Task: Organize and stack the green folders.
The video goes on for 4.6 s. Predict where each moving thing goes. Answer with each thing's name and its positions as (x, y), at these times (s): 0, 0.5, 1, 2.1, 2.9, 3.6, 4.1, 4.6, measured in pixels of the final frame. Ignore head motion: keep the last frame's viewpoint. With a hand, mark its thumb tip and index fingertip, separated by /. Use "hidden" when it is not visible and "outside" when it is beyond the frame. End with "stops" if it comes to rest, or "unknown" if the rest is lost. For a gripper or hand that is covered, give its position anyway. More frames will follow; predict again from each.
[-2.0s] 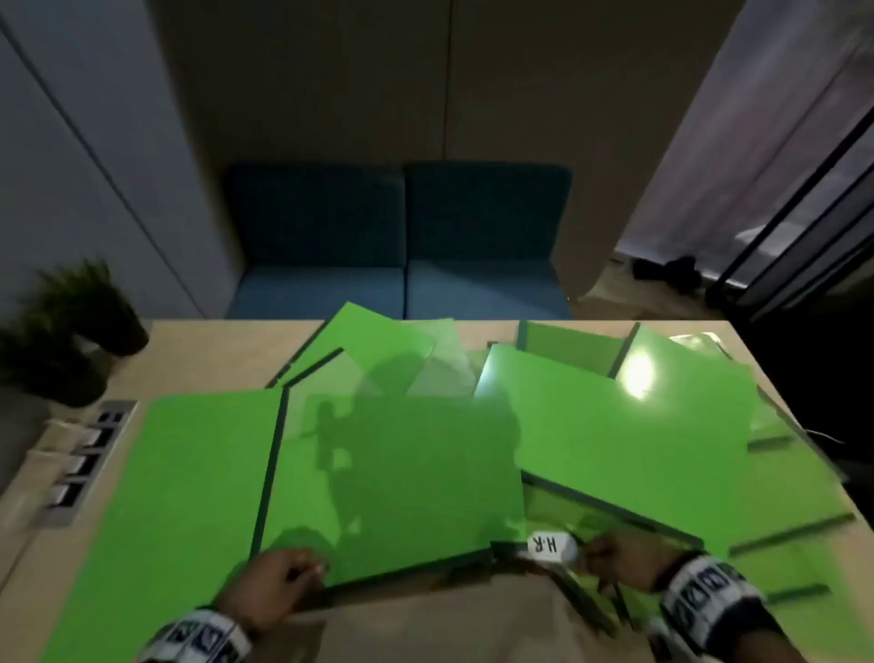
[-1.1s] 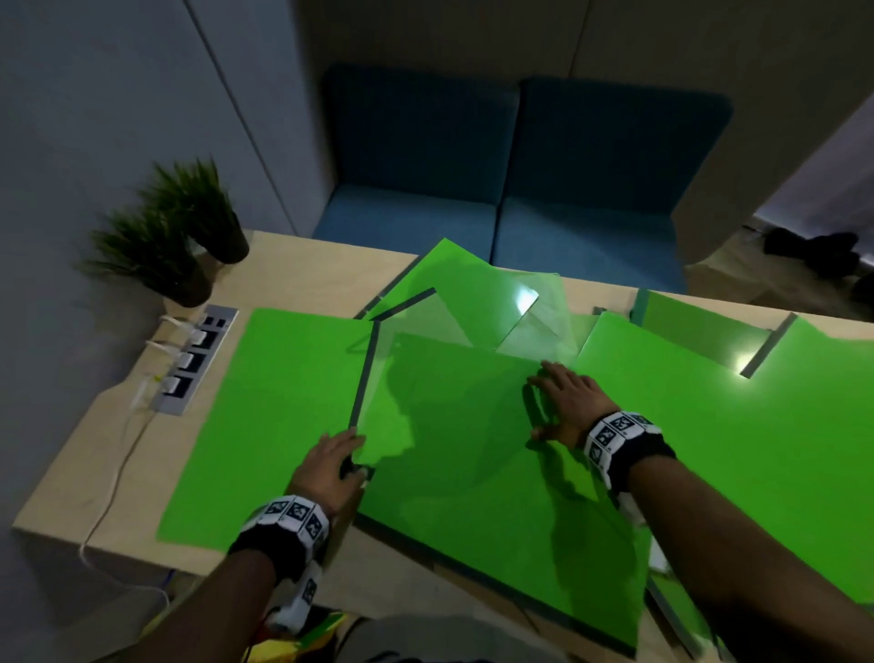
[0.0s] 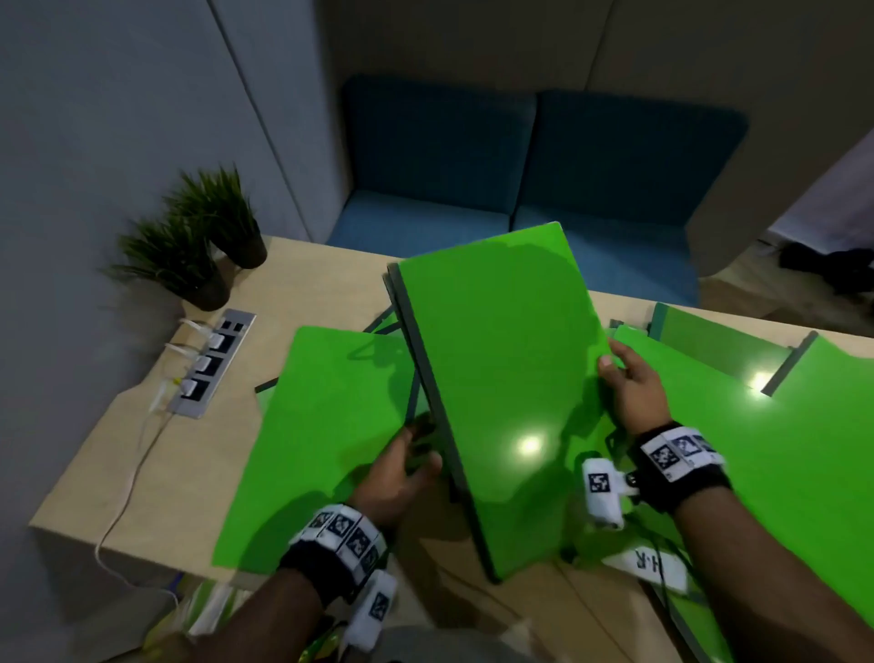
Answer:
green folder with dark spine: (508, 396) (523, 437) (582, 466) (587, 470) (578, 474) hidden hidden hidden
green folder with dark spine: (328, 437) (330, 446) (357, 414) (383, 422) (372, 370) (568, 501) (575, 489) (584, 522)
pale green folder: (437, 331) (437, 331) (437, 331) (465, 381) (385, 313) (584, 353) hidden hidden
left hand: (446, 450)/(432, 427) (402, 449)/(355, 421) (370, 472)/(390, 411) (359, 392)/(327, 354) (320, 348)/(324, 324) (518, 471)/(488, 430) (638, 342)/(624, 300) (657, 399)/(645, 358)
right hand: (595, 354)/(597, 342) (581, 402)/(611, 393) (641, 442)/(672, 437) (649, 442)/(680, 450) (643, 444)/(673, 452) (627, 436)/(661, 436) (624, 443)/(651, 433) (624, 440)/(652, 436)

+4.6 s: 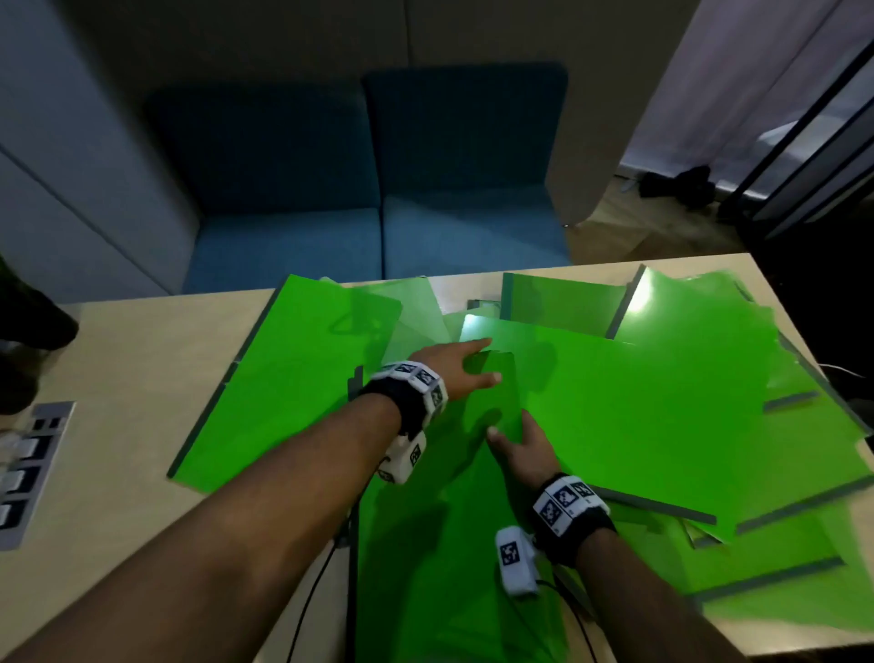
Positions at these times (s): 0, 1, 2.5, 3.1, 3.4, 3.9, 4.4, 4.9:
green folder with dark spine: (451, 526) (510, 480) hidden hidden hidden hidden hidden hidden
glossy green folder with dark spine: (287, 383) (309, 399) (498, 419) (550, 486) (564, 490) (607, 489) (644, 501) (562, 478)
green folder with dark spine: (615, 417) (615, 417) (615, 417) (615, 417) (615, 417) (615, 417) (500, 376) (408, 390)
left hand: (501, 378)/(489, 337) (267, 430)/(257, 437) (428, 429)/(407, 396) (510, 329)/(504, 292) (534, 363)/(519, 331) (422, 343)/(413, 344) (446, 403)/(418, 368) (354, 412)/(301, 425)
right hand: (483, 425)/(517, 408) (555, 407)/(591, 398) (584, 395)/(576, 409) (564, 400)/(585, 405) (570, 403)/(583, 407) (614, 391)/(631, 393) (664, 394)/(683, 397) (589, 381)/(612, 379)

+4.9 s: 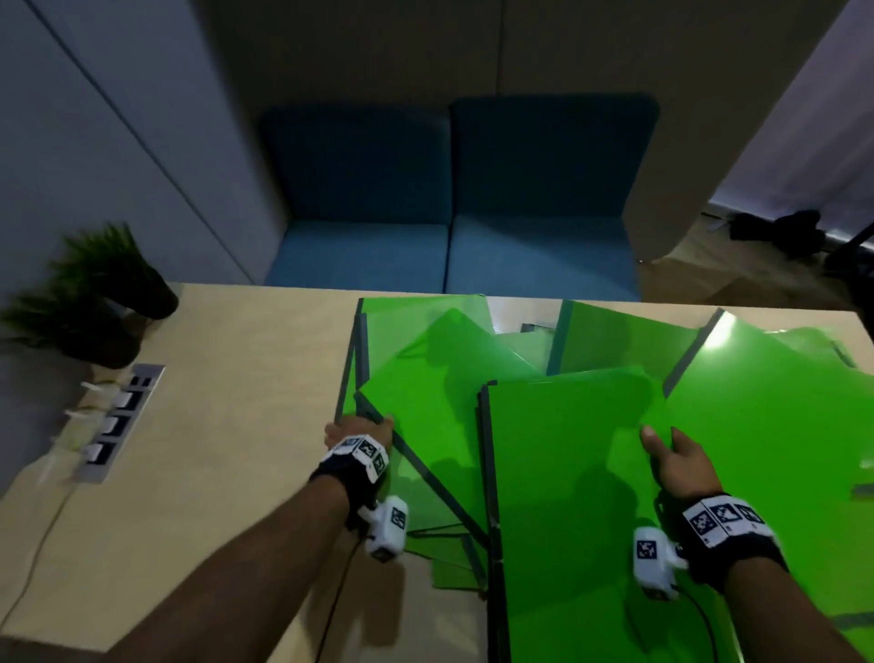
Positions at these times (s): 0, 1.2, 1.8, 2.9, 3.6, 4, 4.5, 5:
green folder with dark spine: (451, 403) (445, 399) (392, 340) (534, 533) (556, 535) (553, 535) (555, 542) (542, 535)
pale green folder: (410, 325) (420, 320) (369, 203) (584, 376) hidden hidden hidden hidden
left hand: (397, 416)/(346, 420) (412, 396)/(369, 394) (311, 289)/(305, 290) (476, 439)/(458, 439) (561, 376)/(553, 347) (611, 401)/(584, 385) (543, 382)/(518, 375) (473, 355)/(494, 371)
right hand: (642, 426)/(669, 428) (634, 429)/(661, 432) (648, 427)/(673, 438) (666, 427)/(649, 442) (624, 436)/(670, 441) (631, 441)/(655, 453) (622, 454)/(658, 446) (610, 456)/(627, 438)

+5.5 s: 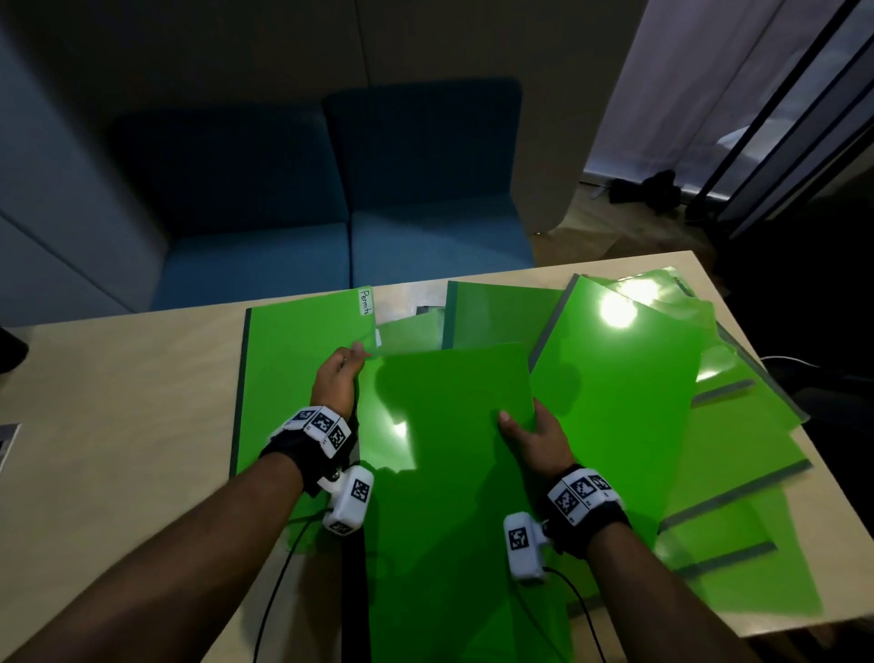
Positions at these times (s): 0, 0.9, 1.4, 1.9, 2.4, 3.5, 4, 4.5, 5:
green folder with dark spine: (457, 499) (632, 508) (622, 493) (597, 481) (580, 476) hidden hidden hidden hidden
green folder with gray spine: (615, 390) (656, 339) (616, 343) (527, 357) (392, 310) (423, 498) (432, 498) (454, 501) (447, 504)
left hand: (359, 341)/(373, 359) (557, 424)/(519, 419) (507, 392)/(501, 399) (471, 389)/(427, 374) (337, 347)/(319, 341) (372, 528)/(339, 503) (437, 334)/(421, 314) (421, 358)/(407, 331) (392, 377)/(353, 361)
right hand: (499, 412)/(513, 393) (725, 449)/(759, 467) (713, 432)/(742, 444) (674, 405)/(688, 412) (654, 398)/(685, 403) (478, 409)/(524, 402) (484, 415)/(516, 403) (488, 414)/(521, 404) (486, 418)/(513, 405)

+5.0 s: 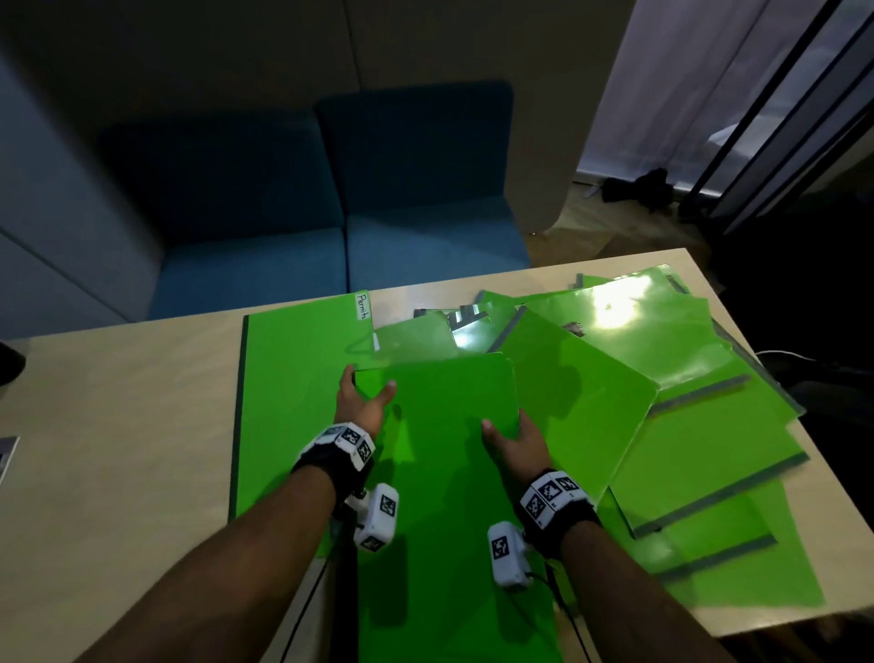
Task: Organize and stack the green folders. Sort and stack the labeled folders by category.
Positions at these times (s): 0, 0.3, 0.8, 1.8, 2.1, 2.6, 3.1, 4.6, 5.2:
green folder with gray spine: (448, 506) (448, 512) (440, 512) (578, 484) (552, 490) (542, 489) (582, 519) hidden hidden
green folder labeled Permits: (298, 396) (297, 409) (289, 427) (305, 455) (328, 459) (335, 453) (484, 423) (272, 555) (119, 535)
green folder with gray spine: (576, 394) (576, 394) (576, 394) (576, 394) (576, 394) (576, 394) (576, 394) (576, 394) (497, 429)
left hand: (390, 380)/(352, 365) (289, 443)/(259, 430) (289, 488)/(256, 482) (274, 500)/(257, 474) (273, 514)/(263, 479) (290, 459)/(272, 461) (401, 407)/(387, 382) (283, 500)/(266, 500) (114, 498)/(61, 537)
right hand: (486, 419)/(512, 406) (491, 425)/(515, 412) (484, 423)/(515, 412) (658, 419)/(679, 421) (633, 430)/(655, 436) (623, 430)/(642, 437) (623, 433)/(636, 439) (357, 410)/(397, 408) (474, 425)/(517, 394)

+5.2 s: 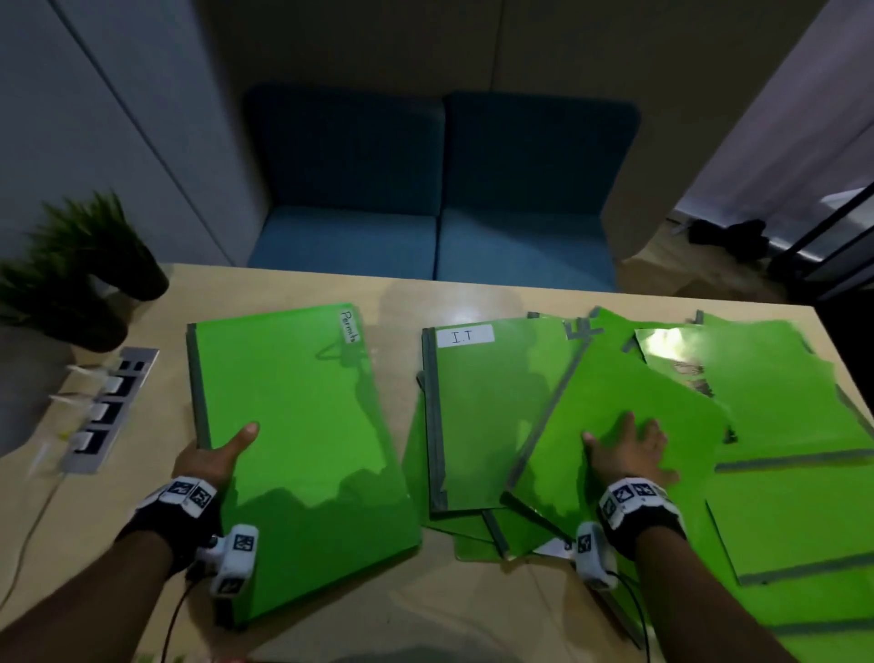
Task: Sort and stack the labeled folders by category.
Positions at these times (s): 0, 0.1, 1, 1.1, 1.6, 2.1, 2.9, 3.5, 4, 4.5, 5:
green folder labeled Permits: (300, 458) (302, 471) (312, 478) (313, 478) (313, 479) (298, 484) (316, 479) (312, 480) (299, 487) stops
green folder with gray spine: (615, 444) (576, 444) (471, 407) (468, 407) (443, 405) (351, 397) (189, 521) (242, 513) (262, 509) (256, 511) (249, 513)
green folder with dark spine: hidden hidden hidden hidden hidden (483, 434) (483, 434) (458, 458) (476, 465) (441, 396) (522, 371)
left hand: (257, 424)/(198, 448) (256, 425)/(206, 463) (262, 446)/(204, 474) (263, 444)/(206, 475) (265, 447)/(208, 475) (263, 447)/(211, 472) (270, 476)/(222, 467) (268, 468)/(221, 468) (251, 482)/(226, 484) (254, 478)/(216, 478) (254, 481)/(207, 479)
right hand: (583, 435)/(628, 415) (545, 434)/(574, 398) (526, 401)/(582, 396) (521, 406)/(574, 399) (517, 392)/(550, 373) (469, 363)/(487, 333) (385, 441)/(408, 427) (489, 408)/(510, 379) (514, 438)/(548, 383) (488, 354)/(474, 313) (582, 424)/(600, 392)

